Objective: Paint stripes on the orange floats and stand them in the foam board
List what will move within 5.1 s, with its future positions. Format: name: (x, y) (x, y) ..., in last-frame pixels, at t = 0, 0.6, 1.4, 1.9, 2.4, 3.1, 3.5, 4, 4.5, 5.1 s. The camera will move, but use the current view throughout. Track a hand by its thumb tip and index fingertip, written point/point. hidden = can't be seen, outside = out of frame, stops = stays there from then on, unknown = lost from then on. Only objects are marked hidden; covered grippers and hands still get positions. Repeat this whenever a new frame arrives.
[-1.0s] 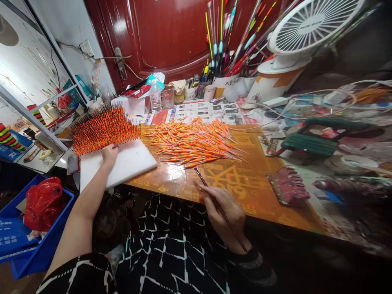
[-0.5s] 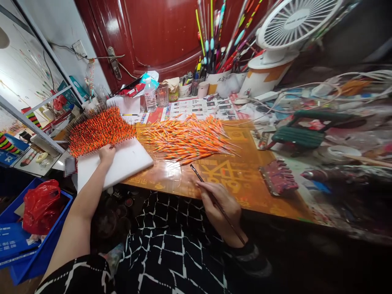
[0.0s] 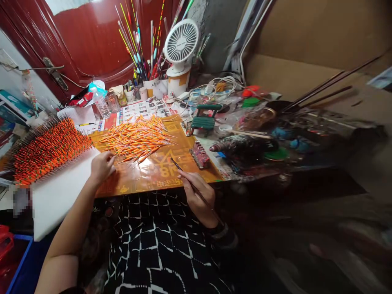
thin dark paintbrush: (195, 189) (209, 187) (223, 184) (222, 184) (213, 188) (213, 184) (193, 190) (192, 190) (190, 191) (182, 189)
orange fishing float: hidden (163, 135) (190, 147) (192, 147) (191, 148) stops
left hand: (114, 157)/(115, 158) (166, 141)/(165, 141) (189, 150)/(184, 152) (193, 150)/(185, 152) (193, 150)/(185, 155) (194, 150)/(186, 156) (194, 152)/(185, 156) stops
right hand: (183, 180)/(177, 172) (200, 182)/(194, 174) (215, 179)/(210, 171) (212, 178)/(208, 169) (205, 177)/(198, 168) (205, 177)/(202, 167) (186, 184)/(184, 173) (186, 182)/(185, 170) (184, 184)/(181, 171) (180, 185)/(174, 173)

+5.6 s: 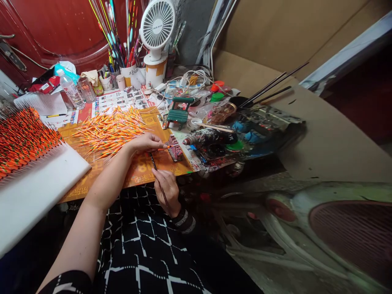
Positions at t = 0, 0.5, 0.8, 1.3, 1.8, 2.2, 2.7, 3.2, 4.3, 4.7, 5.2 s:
thin dark paintbrush: (160, 185) (189, 171) (186, 166) (153, 180) (151, 179) (150, 180) (152, 173) (154, 174) (177, 171) (195, 178) (189, 177)
orange fishing float: (167, 146) (162, 146) (157, 150) (129, 158) (35, 173) (37, 169) hidden hidden hidden hidden hidden
left hand: (169, 149)/(159, 151) (165, 148)/(155, 151) (157, 150)/(150, 152) (136, 167)/(136, 168) (40, 174)/(42, 173) (41, 173)/(43, 171) (66, 156)/(66, 157) unknown
right hand: (157, 181)/(152, 170) (184, 162)/(179, 150) (179, 153)/(175, 147) (137, 170)/(135, 168) (138, 174)/(139, 166) (140, 174)/(137, 168) (142, 165)/(138, 162) (146, 165)/(140, 161) (171, 167)/(167, 157) (186, 170)/(181, 163) (182, 170)/(178, 162)

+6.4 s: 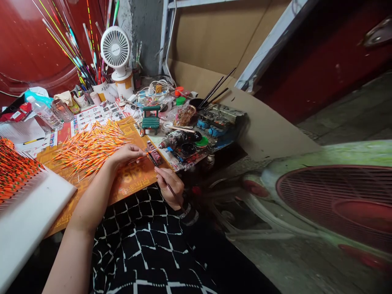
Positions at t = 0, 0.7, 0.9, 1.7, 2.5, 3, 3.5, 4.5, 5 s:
thin dark paintbrush: (167, 183) (169, 184) (160, 188) (151, 194) (149, 194) (144, 193) stops
right hand: (159, 176)/(154, 168) (162, 178)/(156, 171) (155, 184)/(149, 177) (147, 187)/(142, 176) (145, 188)/(140, 177) (142, 189)/(135, 180) (143, 189)/(136, 180) (144, 189)/(138, 178) (142, 190)/(134, 181)

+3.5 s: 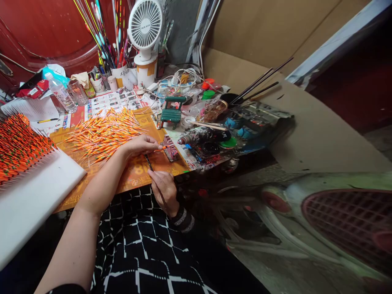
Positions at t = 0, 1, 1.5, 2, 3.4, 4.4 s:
thin dark paintbrush: (157, 187) (160, 186) (156, 187) (183, 171) (148, 189) (147, 187)
orange fishing float: (161, 147) (161, 147) (161, 146) (158, 149) outside outside
left hand: (164, 149)/(154, 153) (164, 149)/(152, 153) (165, 149)/(154, 152) (163, 150)/(151, 153) outside outside
right hand: (154, 181)/(149, 171) (155, 181)/(151, 169) (152, 182)/(147, 172) (176, 166)/(171, 155) (135, 187)/(135, 182) (136, 188)/(136, 182)

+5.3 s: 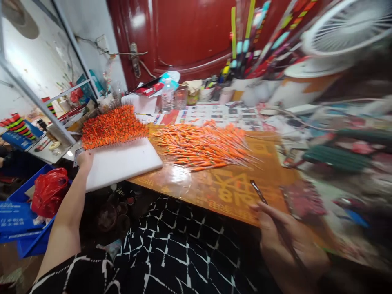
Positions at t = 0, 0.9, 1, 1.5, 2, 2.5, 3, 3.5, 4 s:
thin dark paintbrush: (282, 233) hidden hidden hidden hidden hidden hidden outside (376, 273)
orange fishing float: hidden hidden hidden (336, 162) (310, 174) (304, 179) (287, 176) (287, 174) (297, 176)
left hand: (93, 154)/(94, 155) (217, 137)/(218, 140) (219, 137)/(220, 140) (343, 170)/(333, 164) (306, 180)/(288, 177) (297, 180)/(277, 179) (282, 179)/(264, 177) (287, 177)/(268, 176) (294, 179)/(272, 177)
right hand: (256, 210)/(253, 202) outside outside outside unknown

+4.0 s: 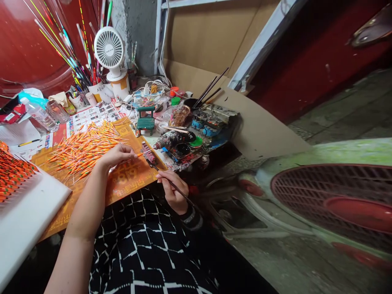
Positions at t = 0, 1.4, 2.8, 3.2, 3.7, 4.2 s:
thin dark paintbrush: (175, 186) (161, 185) (145, 195) (142, 196) (138, 197) (142, 196)
right hand: (163, 179)/(157, 174) (154, 178)/(148, 170) (141, 189)/(136, 178) (139, 190)/(132, 180) (136, 192)/(128, 182) (139, 193)/(132, 183)

